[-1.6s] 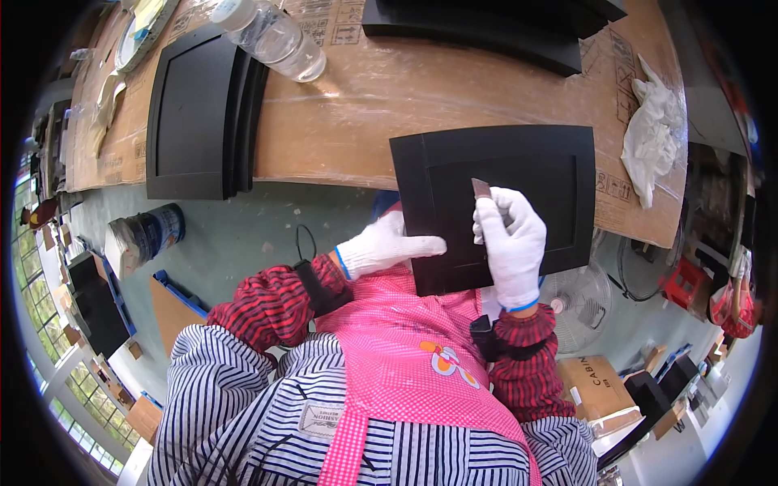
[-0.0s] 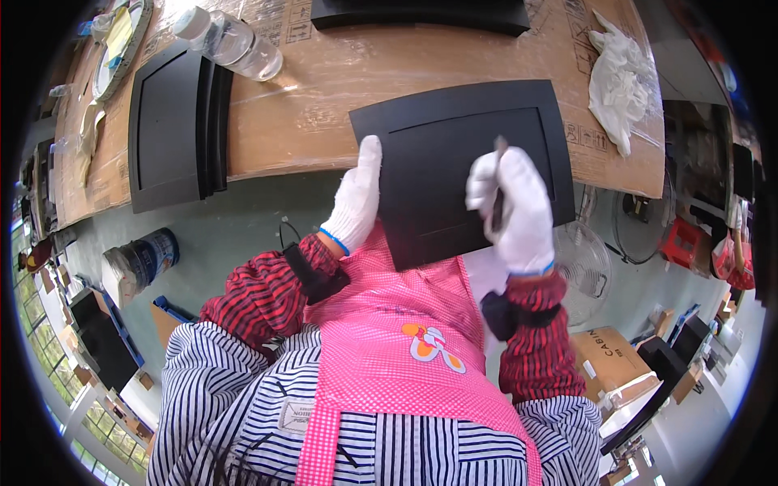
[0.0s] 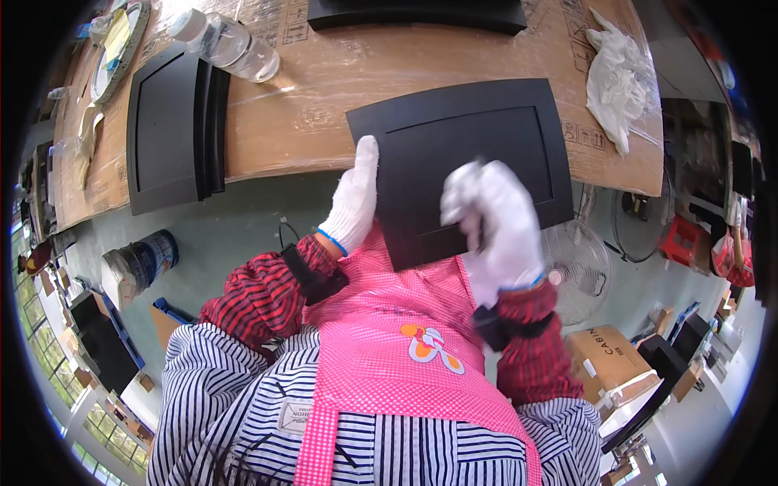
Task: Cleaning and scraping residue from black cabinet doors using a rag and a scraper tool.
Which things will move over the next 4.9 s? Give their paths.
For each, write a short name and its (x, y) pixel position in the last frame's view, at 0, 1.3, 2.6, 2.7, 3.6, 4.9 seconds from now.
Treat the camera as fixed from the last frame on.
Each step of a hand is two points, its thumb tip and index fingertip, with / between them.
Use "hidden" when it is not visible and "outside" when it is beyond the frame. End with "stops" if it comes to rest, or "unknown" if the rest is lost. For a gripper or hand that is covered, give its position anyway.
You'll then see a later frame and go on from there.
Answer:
black cabinet door: (462, 166) (452, 128) (443, 113) stops
metal scraper blade: (475, 194) hidden (551, 84) stops
white rag: (617, 80) (617, 80) (615, 227) (540, 204) (538, 189) (568, 247)
clear plastic bottle: (229, 46) (229, 46) (230, 35) (225, 53) (241, 64) (521, 229)
left hand: (369, 140)/(381, 180) (334, 105)/(347, 115) (270, 34)/(233, 31) (268, 56)/(237, 44) (283, 78)/(255, 60) (539, 244)/(531, 249)
right hand: (480, 179)/(457, 188) (548, 114)/(545, 106) (658, 219)/(651, 210) (565, 213)/(568, 194) (534, 203)/(541, 179) (585, 240)/(590, 224)

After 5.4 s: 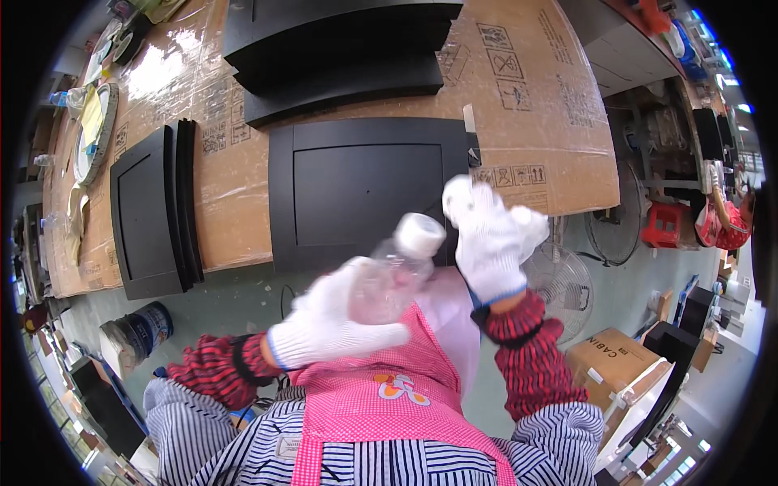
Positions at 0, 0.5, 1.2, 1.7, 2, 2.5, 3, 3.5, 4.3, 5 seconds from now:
white rag: (486, 209) (496, 239) (487, 227) (472, 195) (472, 195) (473, 236) (469, 225) (452, 190) (444, 238) (462, 195)
clear plastic bottle: (389, 279) (184, 139) (187, 149) stops
left hand: (404, 331)/(382, 274) (220, 143)/(195, 125) (278, 246)/(272, 195) (281, 242)/(283, 186) (278, 240)/(282, 186) (280, 235)/(282, 184) (282, 234)/(285, 183) (281, 232)/(286, 181) stops
right hand: (462, 226)/(455, 200) (473, 253)/(463, 233) (482, 251)/(473, 228) (472, 221)/(462, 202) (472, 219)/(464, 196) (454, 244)/(460, 221) (450, 235)/(453, 219) (456, 196)/(454, 186) (415, 271)/(436, 230) (453, 225)/(458, 198)

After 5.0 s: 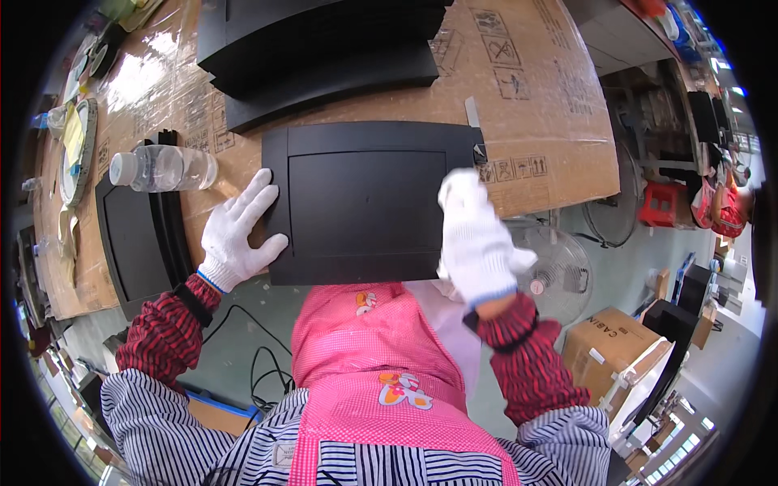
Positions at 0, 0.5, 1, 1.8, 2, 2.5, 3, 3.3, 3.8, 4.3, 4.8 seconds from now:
black cabinet door: (367, 200) (367, 200) (367, 200) (367, 201) (370, 202) (380, 173) stops
white rag: (461, 192) (453, 165) (465, 171) (456, 158) (437, 277) (460, 270) (415, 252) (432, 268) (461, 240) (456, 240) (453, 243)
clear plastic bottle: (167, 169) (167, 169) (167, 169) (167, 169) (167, 169) (167, 169) (163, 162) (200, 191) (328, 253) (317, 269) (309, 264)
left hand: (271, 237)/(272, 187) (271, 241)/(272, 189) (272, 241)/(274, 189) (272, 224)/(278, 176) (270, 225)/(273, 178) (272, 216)/(256, 179) (199, 140)/(173, 130) (236, 179)/(213, 147) (319, 253)/(304, 225) (304, 267)/(290, 241) (296, 266)/(281, 242)
right hand: (452, 223)/(457, 195) (438, 201)/(440, 164) (456, 194)/(461, 177) (461, 194)/(466, 168) (424, 281)/(434, 259) (481, 213)/(484, 198) (418, 238)/(425, 216) (375, 245)/(378, 229) (500, 205)/(502, 189) (493, 202)/(497, 185) (491, 203)/(493, 183)

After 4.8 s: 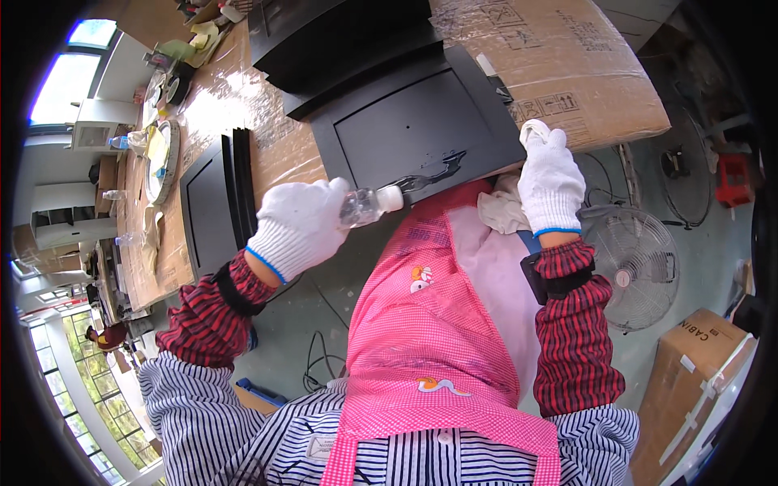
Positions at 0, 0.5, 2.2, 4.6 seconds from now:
white rag: (507, 202) (509, 203) (464, 192) (424, 218)
clear plastic bottle: (350, 210) (344, 208) (241, 143) (241, 143)
left hand: (344, 222)/(330, 199) (341, 221)/(329, 197) (350, 134)/(327, 115) (355, 124)/(334, 106)
right hand: (536, 152)/(534, 134) (536, 155)/(532, 135) (450, 201)/(450, 187) (419, 204)/(446, 207)

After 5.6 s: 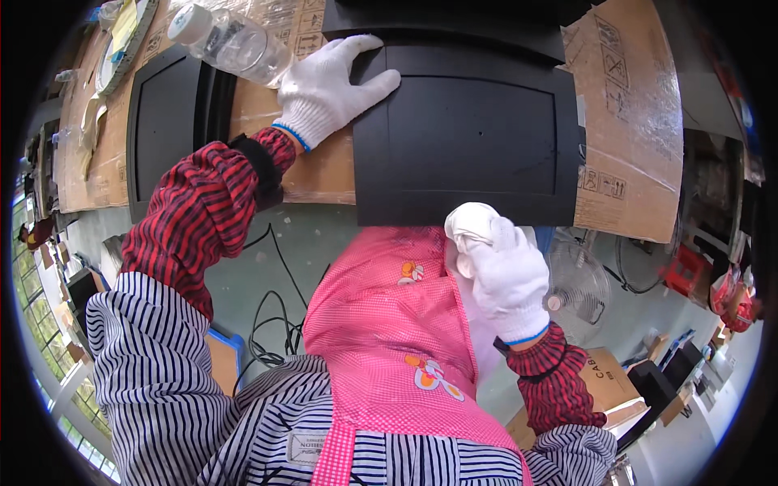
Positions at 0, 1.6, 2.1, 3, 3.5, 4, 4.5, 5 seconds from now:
metal scraper blade: (581, 128) (581, 128) (581, 128) (581, 128) (581, 128) (574, 128) (569, 198) (554, 269)
white rag: (474, 227) (495, 211) (511, 194) (542, 163) (567, 224) (655, 169) stops
clear plastic bottle: (236, 47) (236, 47) (236, 47) (236, 47) (236, 47) (253, 29) (369, 219) (369, 224)
left hand: (391, 78)/(371, 42) (395, 78)/(371, 43) (397, 77)/(376, 42) (393, 81)/(377, 48) (352, 104)/(333, 75) (285, 41)/(263, 23) (346, 240)/(342, 176) (338, 240)/(354, 185)
right hand: (478, 258)/(476, 241) (482, 228)/(476, 199) (512, 203)/(511, 192) (535, 170)/(551, 159) (596, 157)/(594, 144) (594, 130)/(600, 130) (596, 150)/(602, 146) (557, 272)/(545, 268)

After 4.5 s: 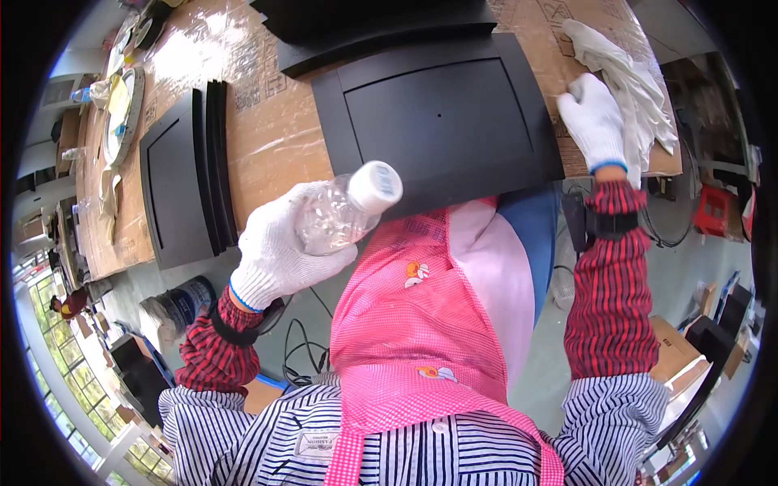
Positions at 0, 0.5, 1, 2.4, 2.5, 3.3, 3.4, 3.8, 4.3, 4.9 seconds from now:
metal scraper blade: (555, 154) (562, 231) (528, 229) (473, 209) (467, 212) (470, 209) (461, 212) stops
clear plastic bottle: (338, 213) (340, 213) (374, 198) (331, 199) (295, 192) (216, 176) stops
left hand: (338, 245)/(322, 189) (333, 248)/(333, 193) (338, 241)/(345, 191) (307, 225)/(298, 178) (290, 213)/(273, 166) (244, 171)/(226, 154) stops
right hand: (567, 99)/(573, 94) (567, 235)/(555, 235) (518, 237)/(523, 242) (469, 230)/(470, 201) stops

